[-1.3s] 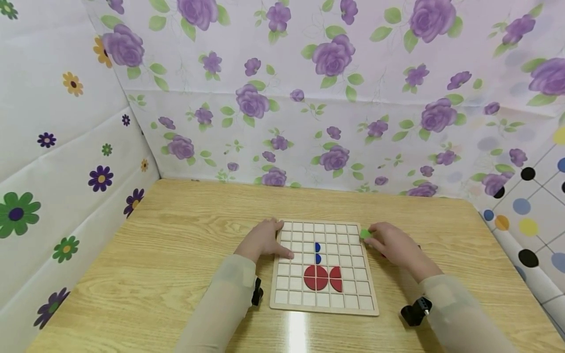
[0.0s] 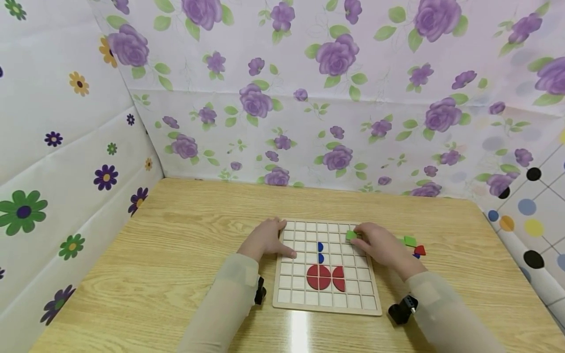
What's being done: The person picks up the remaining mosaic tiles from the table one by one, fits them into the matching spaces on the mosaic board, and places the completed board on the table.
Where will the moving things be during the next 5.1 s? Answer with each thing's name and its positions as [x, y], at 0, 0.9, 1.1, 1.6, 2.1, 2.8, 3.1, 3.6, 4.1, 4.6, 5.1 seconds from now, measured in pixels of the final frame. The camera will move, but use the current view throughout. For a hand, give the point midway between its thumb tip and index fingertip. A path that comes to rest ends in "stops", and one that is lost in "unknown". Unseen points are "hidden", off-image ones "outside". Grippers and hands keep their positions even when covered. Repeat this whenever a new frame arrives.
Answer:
green square tile: [350, 235] [341, 236] [338, 236] [334, 236] [329, 237] [327, 237] stops
right hand: [348, 234] [336, 234] [333, 235] [329, 236] [325, 236] stops

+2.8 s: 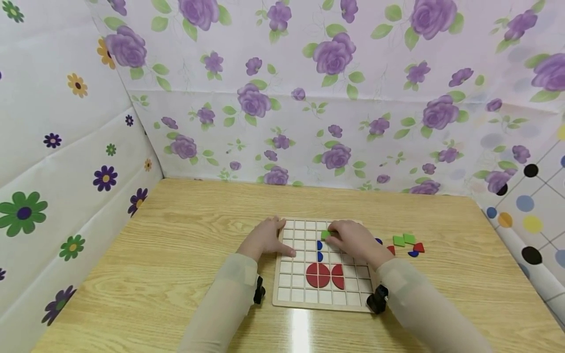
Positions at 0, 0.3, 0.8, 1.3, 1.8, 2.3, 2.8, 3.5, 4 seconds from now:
right hand: [322, 235] [321, 235] [320, 235] [322, 233] [322, 233] [321, 234] [323, 235] [324, 237] [333, 237]

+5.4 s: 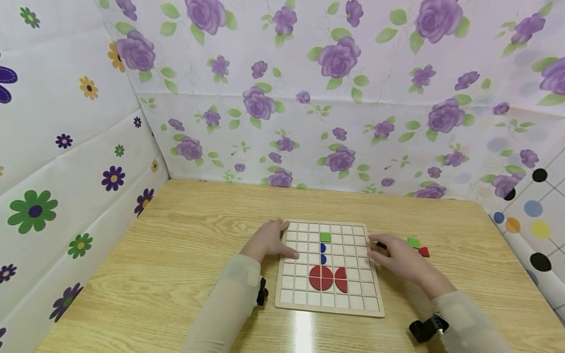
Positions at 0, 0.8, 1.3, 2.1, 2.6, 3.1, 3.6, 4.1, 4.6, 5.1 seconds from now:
right hand: [363, 242] [383, 240] [394, 239] stops

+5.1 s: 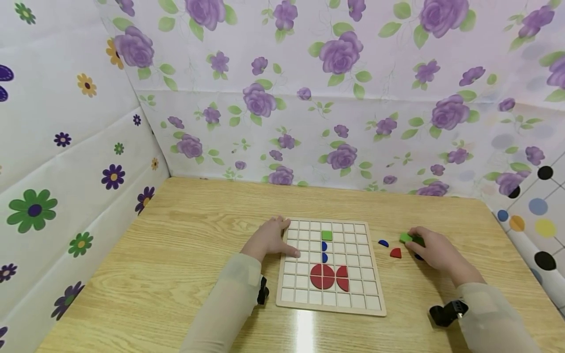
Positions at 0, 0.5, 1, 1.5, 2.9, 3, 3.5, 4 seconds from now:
green square tile: [405, 238] [403, 236] [399, 236] [393, 236] [382, 238] [382, 238] [378, 239] [373, 239]
right hand: [398, 237] [396, 235] [392, 235] [387, 235] [377, 236] [376, 237] [372, 236] [368, 236]

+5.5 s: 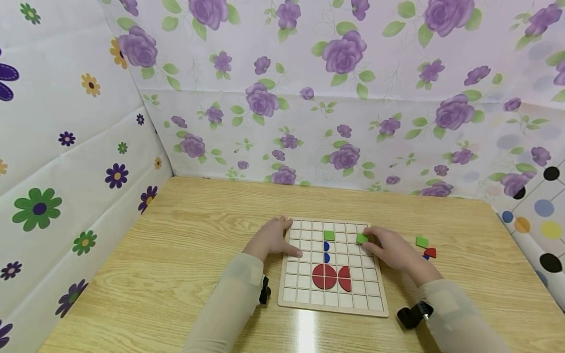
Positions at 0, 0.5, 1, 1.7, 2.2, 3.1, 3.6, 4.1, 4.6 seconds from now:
green square tile: [362, 239] [357, 238] [354, 238] [350, 237] [347, 236] stops
right hand: [358, 236] [353, 235] [348, 236] [345, 235] stops

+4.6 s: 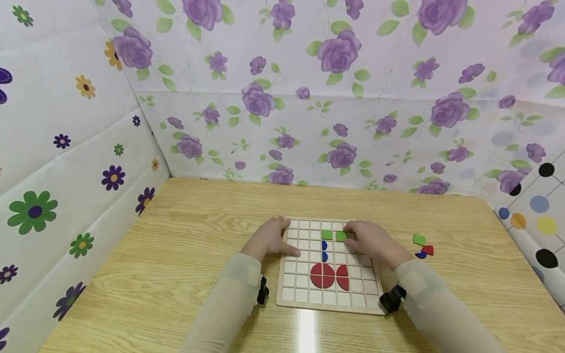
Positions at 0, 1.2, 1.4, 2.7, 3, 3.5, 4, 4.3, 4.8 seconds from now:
right hand: [339, 234] [337, 234] [337, 233] [339, 233] [341, 234] [346, 233] [353, 234] [357, 234] [363, 233]

